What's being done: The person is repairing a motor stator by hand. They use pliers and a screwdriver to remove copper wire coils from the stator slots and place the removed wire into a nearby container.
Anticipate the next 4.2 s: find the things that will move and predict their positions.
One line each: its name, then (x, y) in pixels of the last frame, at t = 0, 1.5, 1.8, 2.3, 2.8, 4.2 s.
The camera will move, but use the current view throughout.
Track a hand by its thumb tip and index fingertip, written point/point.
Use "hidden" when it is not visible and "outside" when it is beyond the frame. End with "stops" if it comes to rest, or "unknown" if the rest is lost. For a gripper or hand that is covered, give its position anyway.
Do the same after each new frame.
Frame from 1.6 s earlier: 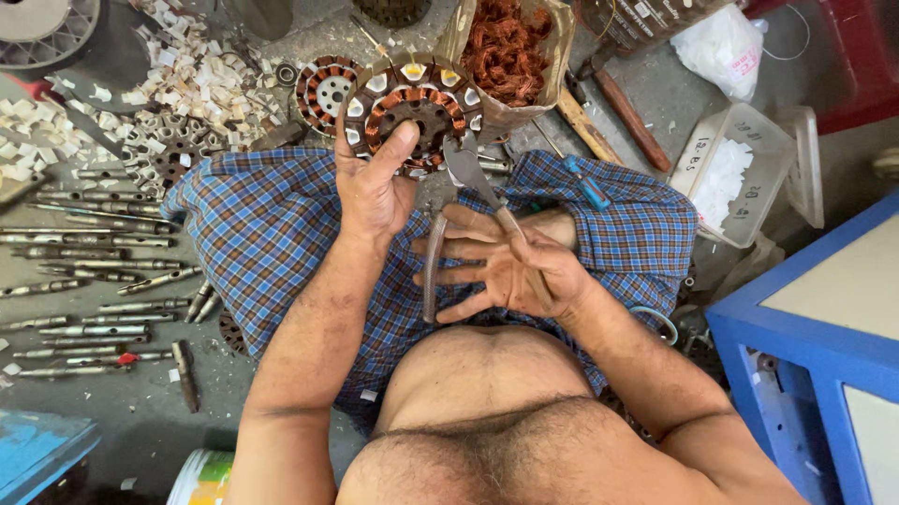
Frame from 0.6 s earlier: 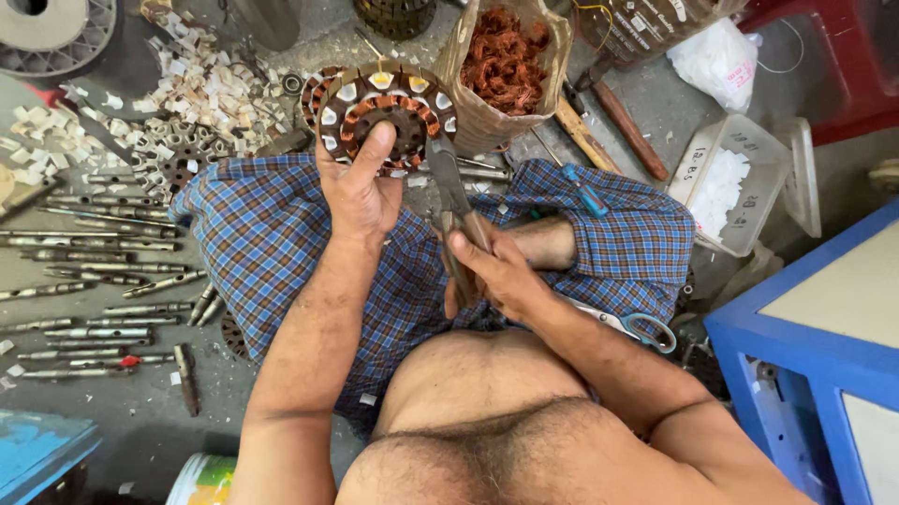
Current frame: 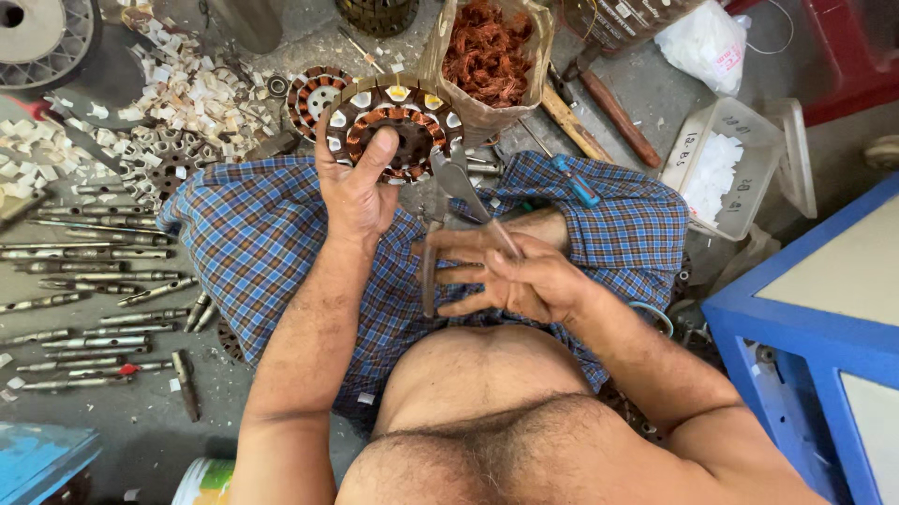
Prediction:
motor stator with copper coils and white slot liners: (393, 129) (389, 133) (408, 142) (423, 155) (427, 160) (437, 168)
large metal snips: (455, 203) (459, 200) (469, 221) (488, 212) (485, 212) (496, 218)
left hand: (387, 138)/(356, 94) (385, 140)/(356, 102) (404, 151)/(379, 110) (424, 168)/(403, 129) (427, 170)/(406, 137) (447, 183)/(428, 153)
right hand: (491, 256)/(433, 238) (463, 236)/(468, 243) (499, 277)/(451, 280) (527, 248)/(474, 245) (514, 254)/(481, 236) (532, 253)/(497, 243)

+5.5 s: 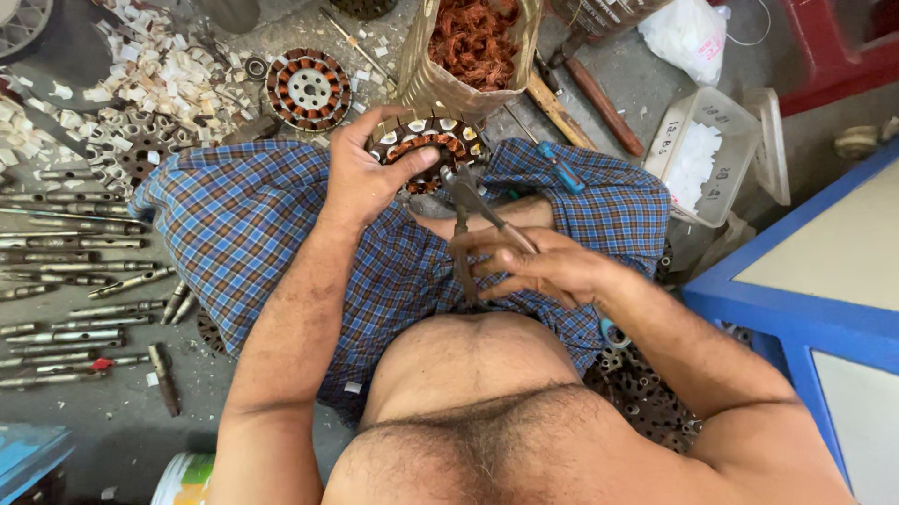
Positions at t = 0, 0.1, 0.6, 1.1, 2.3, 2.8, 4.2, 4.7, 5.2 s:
motor stator with copper coils and white slot liners: (426, 150) (430, 153) (438, 164) (437, 139) (431, 157) (424, 152) (436, 163) (433, 147) (420, 138)
large metal snips: (473, 213) (480, 205) (495, 209) (492, 197) (488, 209) (471, 202) (489, 207) (486, 197) (467, 195)
left hand: (435, 156)/(420, 120) (440, 162)/(427, 124) (447, 180)/(446, 142) (422, 155)/(425, 105) (406, 149)/(420, 125) (403, 138)/(414, 119) (439, 161)/(444, 142) (416, 149)/(425, 115) (386, 119)/(400, 104)
right hand: (501, 254)/(466, 240) (511, 245)/(471, 232) (508, 244)/(494, 238) (498, 227)/(485, 252) (501, 237)/(471, 227) (458, 237)/(472, 247) (505, 245)/(489, 234) (481, 223)/(490, 263) (486, 232)/(453, 247)

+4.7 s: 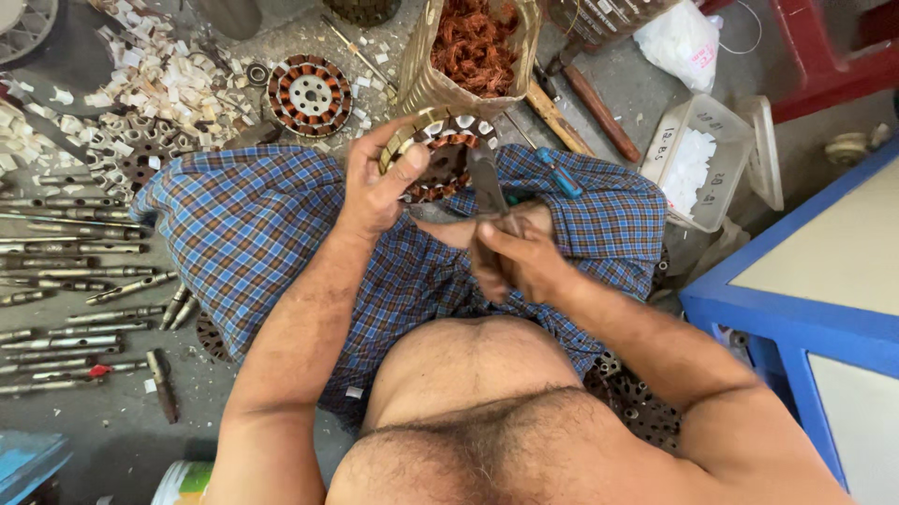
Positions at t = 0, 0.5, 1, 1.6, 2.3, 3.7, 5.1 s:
motor stator with copper coils and white slot liners: (438, 153) (425, 144) (437, 163) (435, 171) (412, 139) (430, 158) (434, 166)
large metal snips: (489, 202) (470, 200) (486, 207) (488, 215) (470, 195) (483, 207) (491, 210)
left hand: (421, 155)/(430, 122) (393, 125)/(406, 111) (428, 155)/(432, 137) (439, 166)/(442, 148) (359, 120)/(378, 127) (404, 154)/(418, 139) (426, 160)/(431, 143)
right hand: (483, 228)/(492, 267) (489, 236)/(456, 251) (524, 240)/(480, 232) (502, 242)/(486, 226) (475, 223)/(472, 237) (502, 232)/(471, 259) (521, 238)/(486, 230)

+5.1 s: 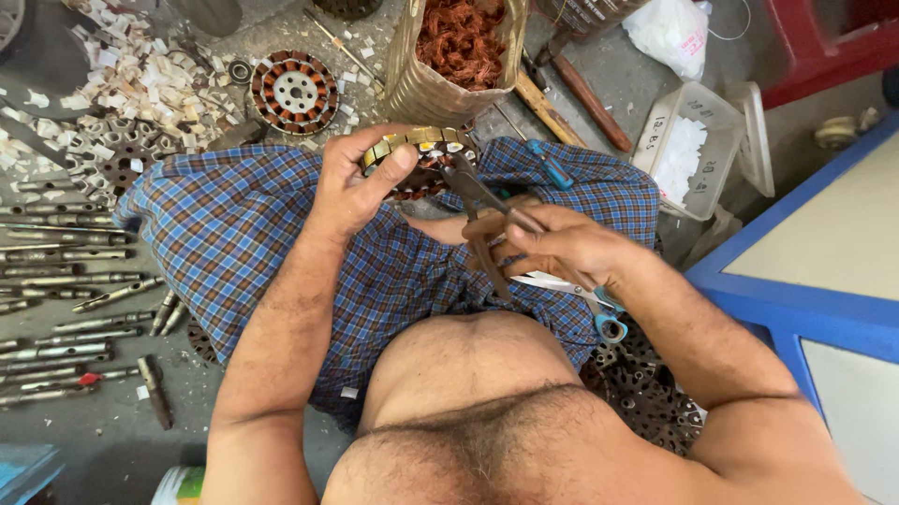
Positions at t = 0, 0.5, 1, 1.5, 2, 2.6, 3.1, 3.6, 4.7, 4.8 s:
motor stator with copper coils and white slot liners: (419, 160) (421, 162) (414, 155) (418, 161) (429, 172) (431, 154) (401, 134) (414, 150) (404, 138) (402, 132)
large metal snips: (479, 203) (467, 204) (450, 205) (448, 213) (471, 216) (473, 197) (442, 182) (466, 199) (444, 175) (431, 161)
left hand: (409, 155)/(415, 137) (416, 154)/(422, 142) (394, 134)/(407, 127) (408, 136)/(416, 137) (444, 177)/(435, 168) (418, 158)/(423, 133) (358, 114)/(385, 106) (389, 139)/(405, 126) (363, 122)/(386, 112) (350, 114)/(377, 108)
right hand: (510, 231)/(476, 224) (476, 247)/(479, 263) (462, 230)/(458, 246) (487, 254)/(461, 232) (503, 252)/(478, 238) (496, 232)/(474, 254) (461, 209)/(467, 221) (494, 228)/(453, 217) (434, 201)/(458, 188) (430, 183)/(459, 172)

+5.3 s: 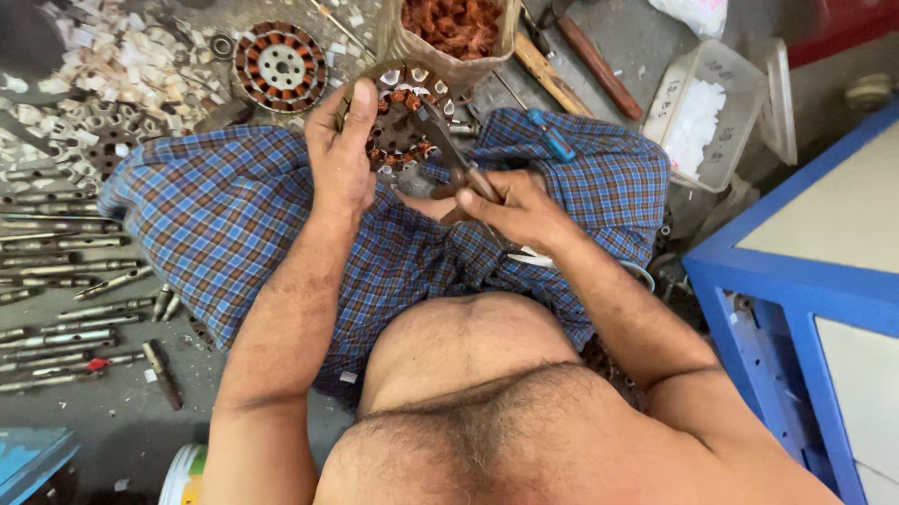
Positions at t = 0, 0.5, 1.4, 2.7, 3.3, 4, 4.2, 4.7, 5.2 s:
motor stator with copper coils and white slot liners: (399, 118) (436, 146) (317, 86) (454, 100) (358, 87) (378, 91) (396, 102) (411, 109) (341, 67)
large metal snips: (457, 166) (530, 172) (493, 247) stops
green-handled needle-nose pliers: hidden hidden hidden hidden (464, 244) (485, 171) (486, 169) (465, 229) (520, 33)
left hand: (363, 88)/(382, 83) (447, 142)/(438, 127) (257, 78)/(281, 59) (371, 97)/(418, 88) (356, 98)/(302, 55) (383, 98)/(335, 58) (401, 107)/(354, 66) (407, 117)/(369, 60) (338, 86)/(279, 48)
right hand: (462, 200)/(451, 198) (523, 230)/(525, 196) (462, 136)/(483, 117) (464, 167)/(449, 145) (472, 272)/(484, 231) (485, 200)/(484, 196) (481, 193)/(489, 179) (495, 215)/(490, 262) (539, 70)/(544, 47)

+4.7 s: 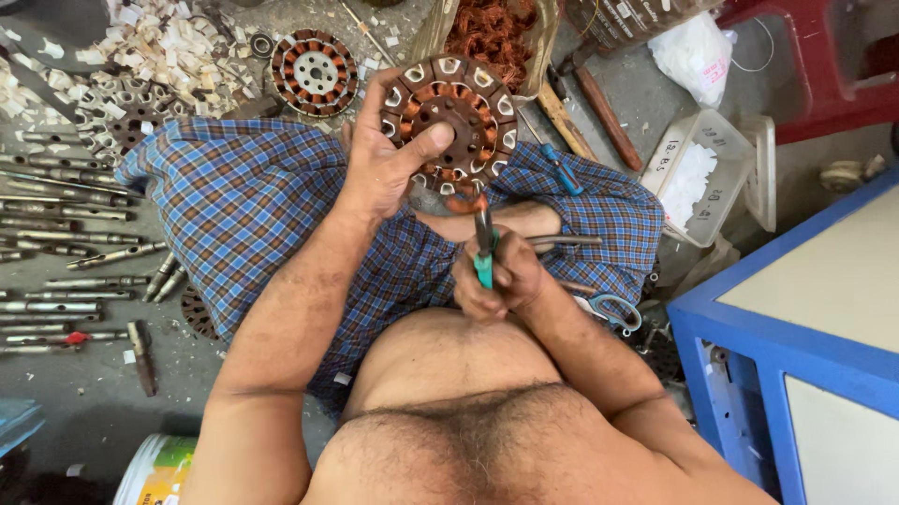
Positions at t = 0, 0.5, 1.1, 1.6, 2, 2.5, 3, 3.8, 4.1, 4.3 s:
motor stator with copper coils and white slot liners: (448, 125) (384, 75) (406, 93) (430, 112) (403, 74) (392, 84) (421, 104) (379, 78) (390, 87) (398, 90)
green-handled needle-nose pliers: (485, 244) (553, 72) (505, 166) (484, 199) (601, 88) (531, 140) (504, 171) (559, 72) (517, 147) (499, 171)
small copper wire coil: hidden hidden hidden (468, 141) (629, 13) hidden hidden hidden hidden hidden
left hand: (445, 132)/(415, 74) (383, 93)/(326, 49) (408, 102)/(367, 48) (428, 123)/(408, 63) (398, 96)/(338, 55) (395, 99)/(342, 53) (419, 113)/(377, 54) (381, 93)/(352, 53) (389, 95)/(351, 54) (396, 95)/(365, 55)
right hand: (517, 234)/(504, 278) (565, 107)/(572, 88) (501, 188)/(509, 187) (509, 191)/(503, 232) (568, 120)/(559, 116) (527, 167)/(520, 171) (498, 190)/(511, 187) (562, 108)/(577, 89) (515, 180)/(513, 183) (494, 196)/(503, 198)

